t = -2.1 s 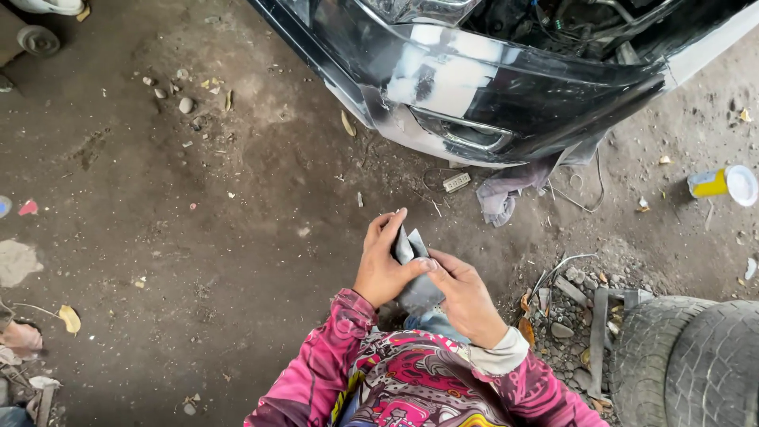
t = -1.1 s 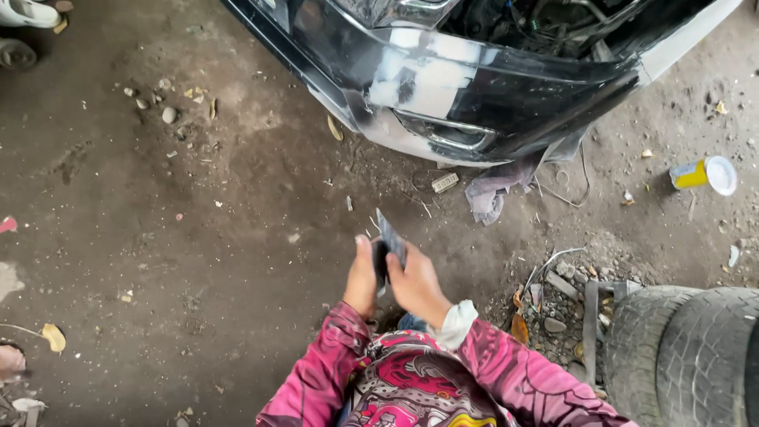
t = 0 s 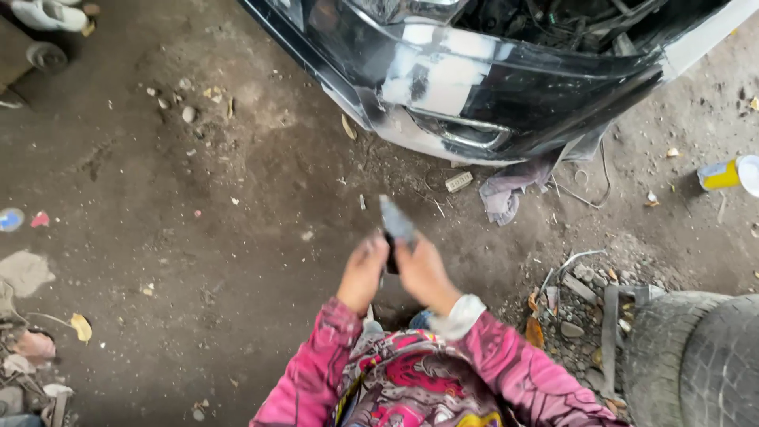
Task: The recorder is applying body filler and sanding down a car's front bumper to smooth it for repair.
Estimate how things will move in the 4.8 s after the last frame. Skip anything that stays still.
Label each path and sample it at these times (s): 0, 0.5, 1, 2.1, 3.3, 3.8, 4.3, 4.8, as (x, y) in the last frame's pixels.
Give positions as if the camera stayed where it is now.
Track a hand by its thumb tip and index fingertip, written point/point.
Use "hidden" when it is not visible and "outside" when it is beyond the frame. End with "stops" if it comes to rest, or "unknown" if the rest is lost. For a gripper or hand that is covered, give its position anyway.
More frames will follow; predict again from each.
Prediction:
square metal filler spreader: (390, 257) (386, 302) (377, 242) (443, 187) hidden hidden hidden (480, 221)
square metal filler spreader: (397, 225) (415, 247) (381, 229) (420, 172) hidden (479, 139) (471, 161) (479, 188)
left hand: (362, 241)/(381, 240) (369, 269)/(383, 269) (348, 233)/(363, 214) (344, 146)/(356, 143) (381, 18)/(356, 30) (388, 115)/(396, 118) (544, 57)/(521, 27) (446, 98)/(419, 76)
right hand: (397, 242)/(395, 237) (415, 265)/(408, 250) (384, 259)/(376, 233) (429, 174)/(434, 176) (491, 146)/(485, 150) (485, 148)/(485, 149) (482, 171)/(481, 174) (488, 198)/(489, 206)

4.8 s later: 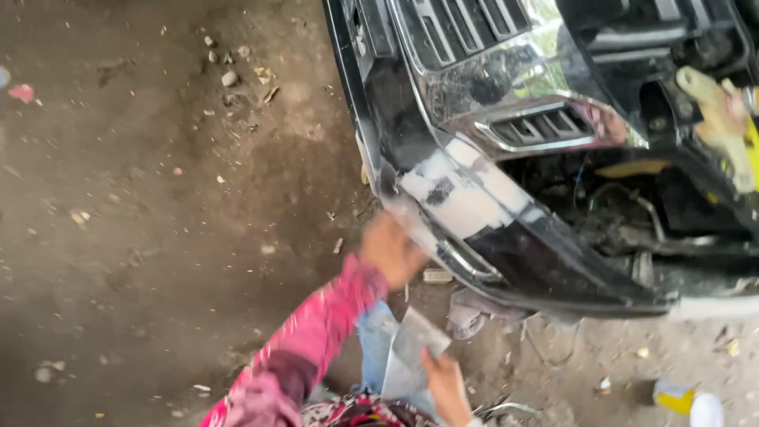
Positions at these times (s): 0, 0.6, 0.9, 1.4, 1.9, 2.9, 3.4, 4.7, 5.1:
square metal filler spreader: (403, 374) (366, 381) outside outside outside outside outside outside outside
square metal filler spreader: (420, 338) (389, 372) (410, 401) outside outside outside outside outside outside
left hand: (420, 258)/(407, 222) outside/(369, 335) outside/(374, 357) outside outside outside outside outside outside
right hand: (423, 355)/(420, 361) (398, 396)/(378, 384) (413, 426)/(395, 412) outside outside outside outside outside outside

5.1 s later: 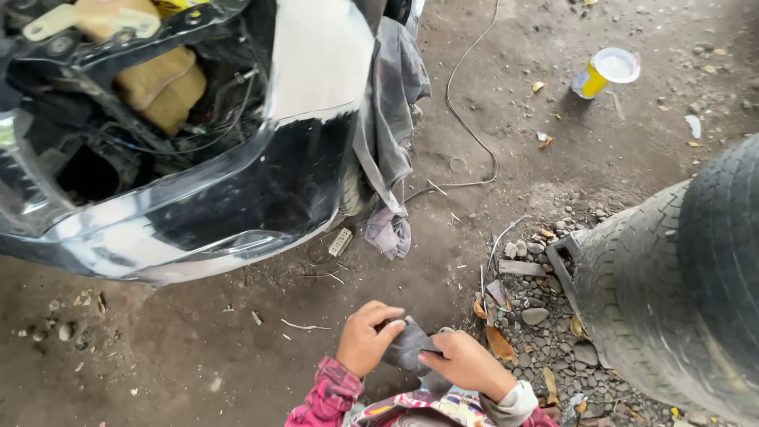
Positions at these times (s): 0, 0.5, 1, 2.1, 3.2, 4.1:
square metal filler spreader: (427, 370) (519, 234) hidden hidden hidden hidden
square metal filler spreader: (409, 345) (507, 203) (452, 136) (431, 25) (428, 26) (426, 31)
left hand: (396, 323)/(398, 316) (402, 312)/(392, 295) (408, 227)/(419, 226) (344, 57)/(350, 95) (358, 31)/(359, 76) (335, 104)/(339, 135)
right hand: (422, 357)/(441, 357) (526, 206)/(513, 212) (463, 128)/(474, 122) (434, 11)/(430, 21) (431, 13)/(426, 24) (427, 13)/(421, 28)

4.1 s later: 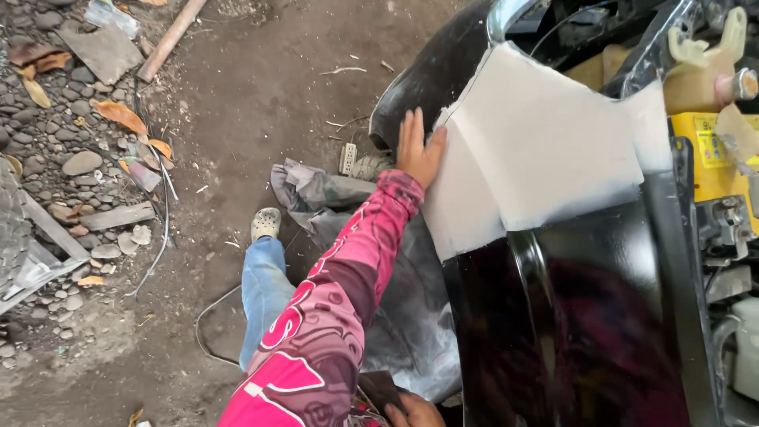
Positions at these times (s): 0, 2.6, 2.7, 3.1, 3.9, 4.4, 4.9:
square metal filler spreader: hidden hidden (424, 267) (392, 41) (366, 46) (315, 71) (305, 72)
square metal filler spreader: (379, 390) hidden hidden (542, 61) (529, 31) (554, 19) (560, 51)
left hand: (444, 142)/(418, 116) (510, 261)/(535, 220) (451, 241)/(474, 228) (391, 29)/(398, 38) (369, 32)/(366, 37) (314, 72)/(308, 69) (303, 68)/(298, 65)

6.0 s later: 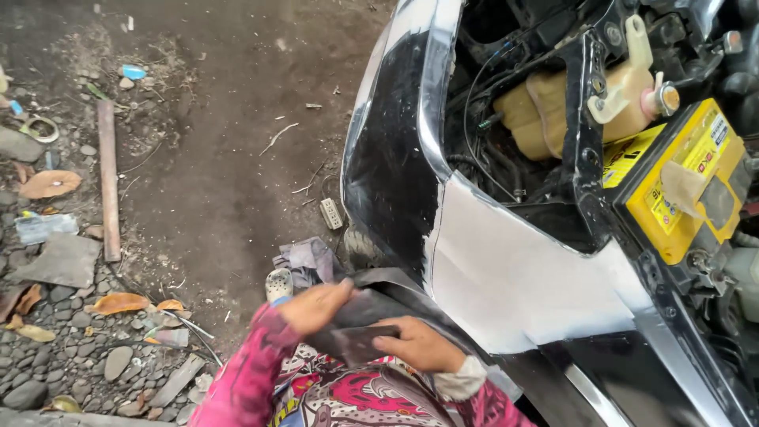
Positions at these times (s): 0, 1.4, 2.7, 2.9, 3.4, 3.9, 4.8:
square metal filler spreader: (338, 323) hidden hidden hidden (398, 358) (316, 334) (279, 343)
square metal filler spreader: (362, 343) hidden hidden hidden (429, 383) (482, 368) (452, 338)
left hand: (351, 285)/(358, 290) (532, 387)/(501, 354) (435, 286)/(415, 280) (537, 368)/(508, 366) (387, 354)/(382, 333) (297, 334)/(290, 320) (258, 346)/(250, 331)
right hand: (375, 351)/(362, 348) outside outside (457, 404)/(452, 396) (440, 374)/(424, 366) (489, 367)/(483, 354) (464, 338)/(459, 329)

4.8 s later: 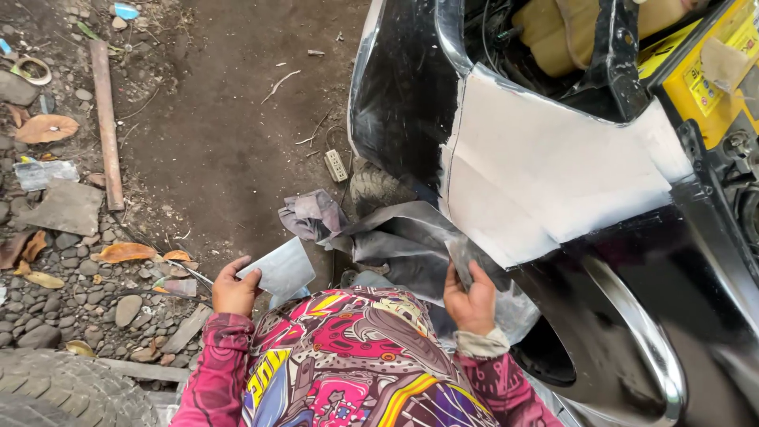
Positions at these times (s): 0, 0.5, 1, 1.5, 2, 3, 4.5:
square metal filler spreader: (280, 269) (229, 293) (178, 209) outside outside outside hidden
square metal filler spreader: (460, 262) (439, 273) (212, 185) outside outside outside outside
left hand: (259, 270)/(250, 257) (207, 293)/(193, 281) (113, 201)/(137, 188) outside outside outside outside
right hand: (473, 261)/(468, 253) (444, 272)/(446, 266) (221, 195)/(208, 163) outside outside outside outside

